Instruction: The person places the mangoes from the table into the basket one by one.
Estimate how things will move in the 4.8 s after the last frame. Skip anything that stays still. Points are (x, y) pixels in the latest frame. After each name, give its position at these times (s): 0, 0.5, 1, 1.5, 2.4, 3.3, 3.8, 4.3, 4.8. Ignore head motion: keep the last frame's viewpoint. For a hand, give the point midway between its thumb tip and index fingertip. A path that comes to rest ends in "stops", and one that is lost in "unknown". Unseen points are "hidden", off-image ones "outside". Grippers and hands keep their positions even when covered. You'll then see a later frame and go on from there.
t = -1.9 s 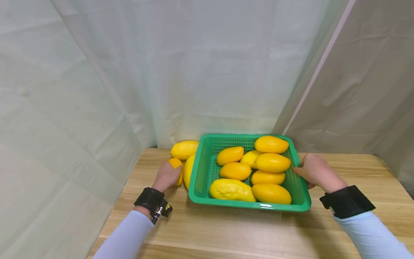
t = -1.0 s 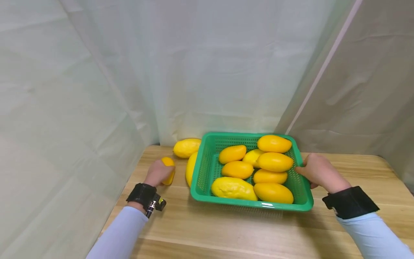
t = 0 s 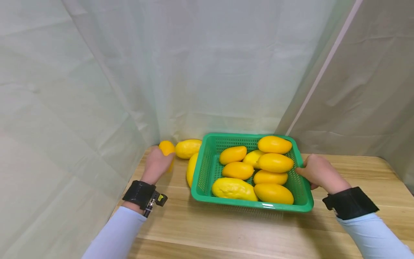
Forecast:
small orange mango: (166, 154) (180, 142) (203, 141) (217, 149) (220, 160) (219, 166) (217, 168) stops
left hand: (159, 153) (172, 140) (195, 139) (208, 148) (214, 157) (212, 160) (214, 171) (211, 153) (188, 136)

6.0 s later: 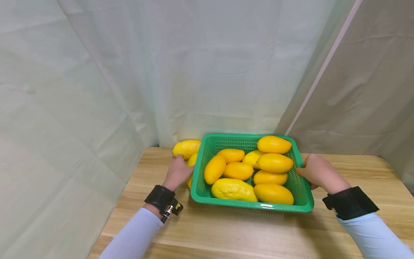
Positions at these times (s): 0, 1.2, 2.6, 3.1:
large long yellow mango: (192, 170) (189, 175) (169, 161) (192, 137)
left hand: (184, 159) (182, 168) (164, 157) (180, 136)

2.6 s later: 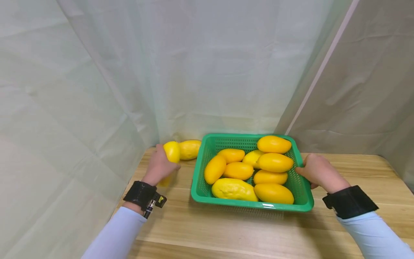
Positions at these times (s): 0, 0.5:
large long yellow mango: (169, 161) (191, 137)
left hand: (165, 157) (181, 136)

